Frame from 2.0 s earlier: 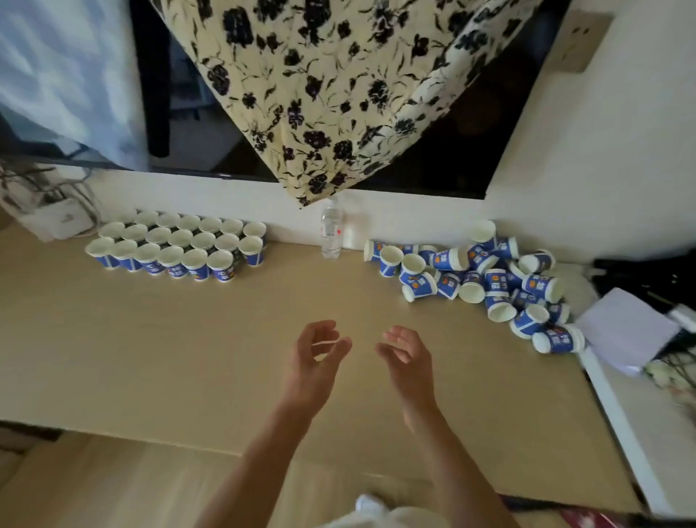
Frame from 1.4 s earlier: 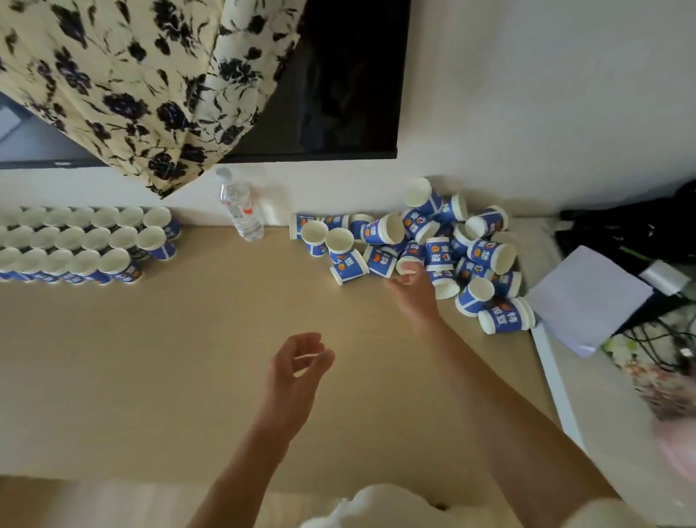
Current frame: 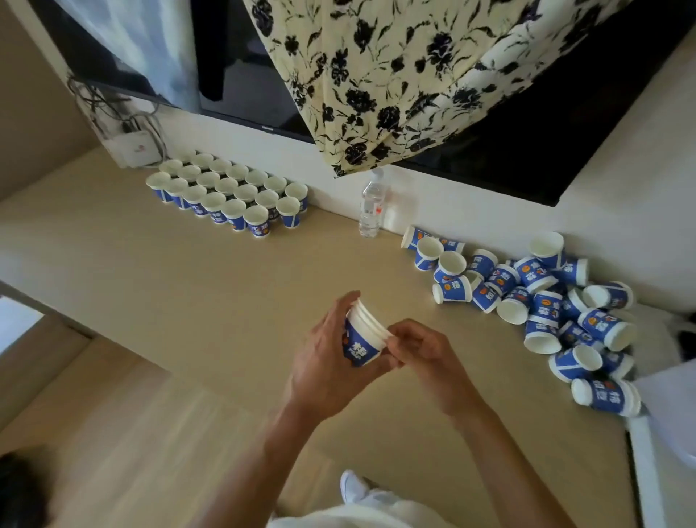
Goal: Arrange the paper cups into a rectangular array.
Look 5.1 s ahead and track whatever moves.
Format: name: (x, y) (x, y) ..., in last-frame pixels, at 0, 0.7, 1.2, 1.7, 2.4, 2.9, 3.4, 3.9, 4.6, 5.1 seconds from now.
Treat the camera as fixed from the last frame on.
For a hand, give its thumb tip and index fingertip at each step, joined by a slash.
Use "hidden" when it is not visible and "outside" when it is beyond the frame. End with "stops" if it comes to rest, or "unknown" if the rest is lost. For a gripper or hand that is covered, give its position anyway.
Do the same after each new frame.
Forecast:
blue and white paper cup: (372, 324) (147, 326) (175, 252) (247, 206) (277, 222) stops
blue and white paper cup: hidden hidden hidden (202, 239) (200, 222) (196, 224) (183, 214) (151, 200) (79, 163) (123, 183)
blue and white paper cup: (361, 337) (161, 338) (159, 277) (184, 238) (184, 219) (180, 221) (167, 217) (136, 206) (104, 204) (142, 208)
left hand: (401, 362)/(362, 295) (181, 346)/(162, 305) (176, 286)/(171, 252) (197, 248)/(199, 224) (195, 225)/(201, 210) (190, 227)/(197, 215) (179, 222)/(182, 204) (125, 190)/(147, 185) (60, 151)/(79, 154) (120, 186)/(119, 173)
right hand: (387, 340)/(385, 348) (165, 336)/(202, 302) (171, 259)/(209, 243) (250, 213)/(271, 207) (268, 236)/(293, 229) (274, 242)/(293, 233) (208, 233)/(235, 232) (127, 218)/(154, 198) (78, 210)/(115, 205) (119, 212)/(151, 212)

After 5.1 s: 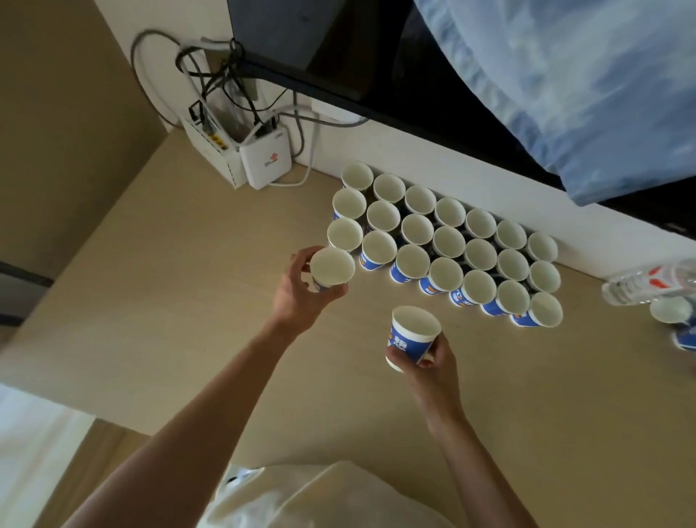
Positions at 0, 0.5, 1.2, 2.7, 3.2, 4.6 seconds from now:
blue and white paper cup: (411, 336) (417, 346) (404, 348) (374, 285) stops
left hand: (346, 287)/(325, 253) (344, 294)/(323, 264) (341, 286)/(324, 255) (328, 321)/(307, 288) (336, 328)/(314, 297) outside
right hand: (387, 354)/(409, 331) (394, 367)/(414, 342) (384, 372)/(403, 342) (358, 303)/(380, 282) (358, 301)/(379, 281) outside

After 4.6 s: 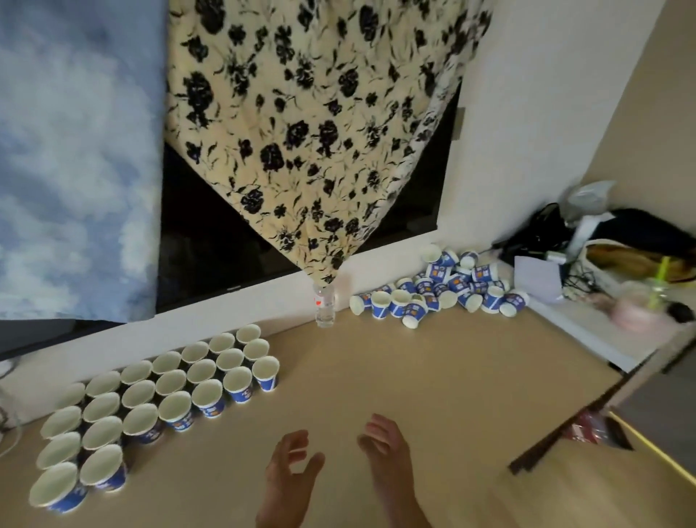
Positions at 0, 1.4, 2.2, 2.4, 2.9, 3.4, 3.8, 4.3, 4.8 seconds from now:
blue and white paper cup: (513, 304) (513, 304) (517, 301) (514, 307) (531, 304) (521, 300) (502, 329) (443, 459) outside
blue and white paper cup: hidden hidden hidden hidden hidden (528, 282) (509, 290) (478, 394) (383, 454)
left hand: (322, 464)/(313, 441) (493, 339)/(488, 328) (522, 334)/(517, 326) (527, 334)/(522, 327) (550, 319)/(523, 302) (540, 297)/(505, 288) (515, 332)/(484, 315) (455, 446)/(427, 449) (364, 527)/outside
right hand: (354, 445)/(366, 424) (517, 341)/(525, 333) (523, 301)/(526, 296) (525, 303)/(525, 305) (535, 308)/(542, 303) (529, 296)/(498, 294) (511, 288)/(477, 294) (464, 372)/(439, 395) (377, 460)/(360, 446)

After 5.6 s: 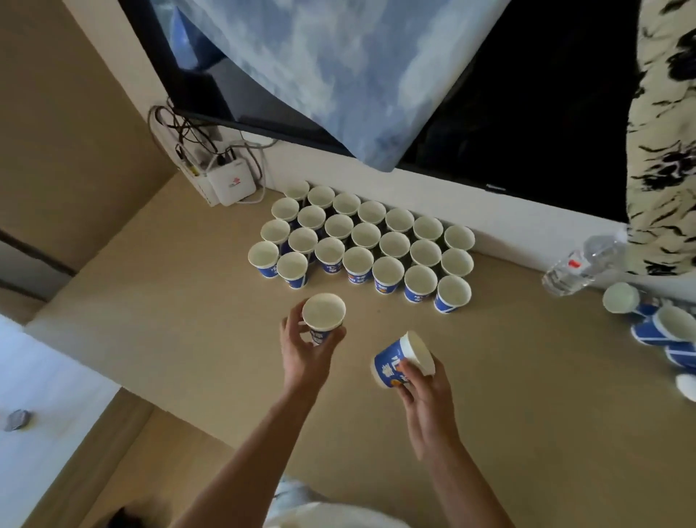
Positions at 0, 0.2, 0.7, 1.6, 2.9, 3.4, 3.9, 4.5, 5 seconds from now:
blue and white paper cup: (323, 317) (320, 298) (323, 288) (320, 278) (320, 279) (320, 279) hidden hidden hidden
blue and white paper cup: (402, 360) (380, 349) (364, 335) (358, 306) (353, 290) stops
left hand: (343, 328)/(315, 302) (339, 313)/(314, 287) (337, 305)/(312, 284) (325, 299)/(309, 295) (323, 328)/(316, 323) (366, 377)/(360, 369) (520, 461)/(532, 459) outside outside
right hand: (397, 366)/(409, 346) (367, 350)/(390, 337) (349, 338)/(375, 327) (339, 311)/(363, 297) (358, 340)/(389, 335) (401, 388)/(439, 392) outside outside outside

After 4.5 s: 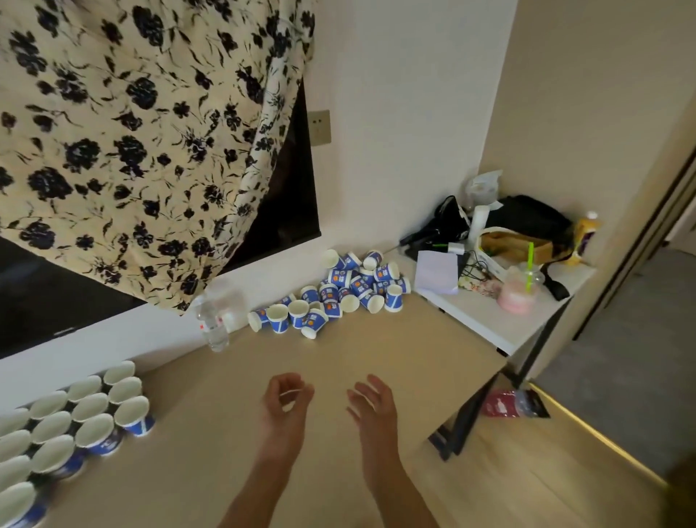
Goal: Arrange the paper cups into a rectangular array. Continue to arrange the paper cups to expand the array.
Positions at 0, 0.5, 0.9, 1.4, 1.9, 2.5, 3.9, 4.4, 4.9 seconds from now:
blue and white paper cup: (394, 297) (394, 297) (394, 297) (394, 297) (396, 297) (402, 307) (383, 322) (388, 329) (336, 362)
blue and white paper cup: (372, 302) (372, 302) (372, 302) (372, 302) (372, 302) (372, 302) (390, 302) (403, 295) (363, 330)
left hand: (308, 389)/(302, 384) (348, 317)/(344, 315) (357, 313)/(353, 312) (375, 297)/(367, 307) (389, 302)/(382, 311) (388, 323)/(384, 324) (387, 310)/(380, 312) (395, 319)/(384, 318) (355, 351)/(329, 354)
right hand: (348, 399)/(361, 380) (377, 330)/(388, 319) (387, 316)/(393, 309) (396, 307)/(388, 282) (406, 311)/(398, 294) (402, 305)/(406, 296) (394, 314)/(392, 296) (401, 302)/(406, 288) (364, 342)/(357, 322)

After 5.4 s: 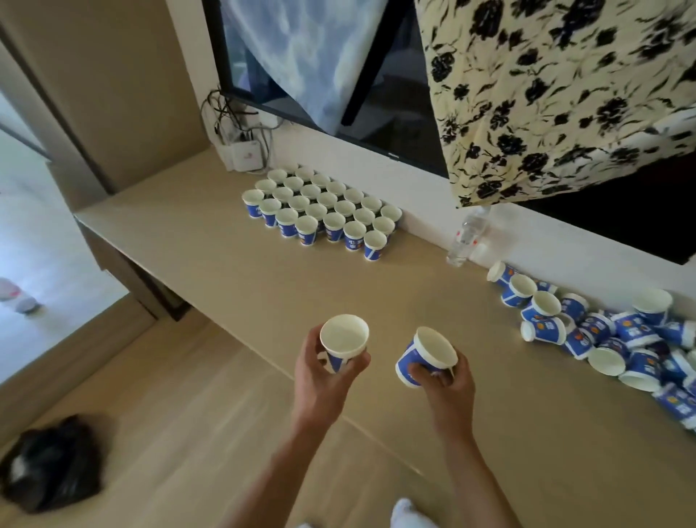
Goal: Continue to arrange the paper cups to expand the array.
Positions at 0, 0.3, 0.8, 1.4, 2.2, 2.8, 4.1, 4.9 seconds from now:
blue and white paper cup: (344, 341) (297, 307) (262, 221) (256, 198) (265, 202) (308, 210) (340, 236) (328, 216)
blue and white paper cup: (425, 357) (386, 323) (328, 254) (324, 241) (324, 235) stops
left hand: (367, 357)/(346, 331) (320, 323)/(301, 303) (278, 238)/(269, 227) (268, 218)/(266, 213) (276, 229)/(273, 218) (314, 237)/(318, 224) (277, 231)/(278, 231) (326, 254)/(330, 246)
right hand: (410, 373)/(431, 345) (373, 334)/(394, 313) (315, 260)/(336, 249) (310, 245)/(331, 239) (320, 262)/(345, 254) (302, 243)/(321, 223) (335, 256)/(355, 251) (360, 268)/(386, 271)

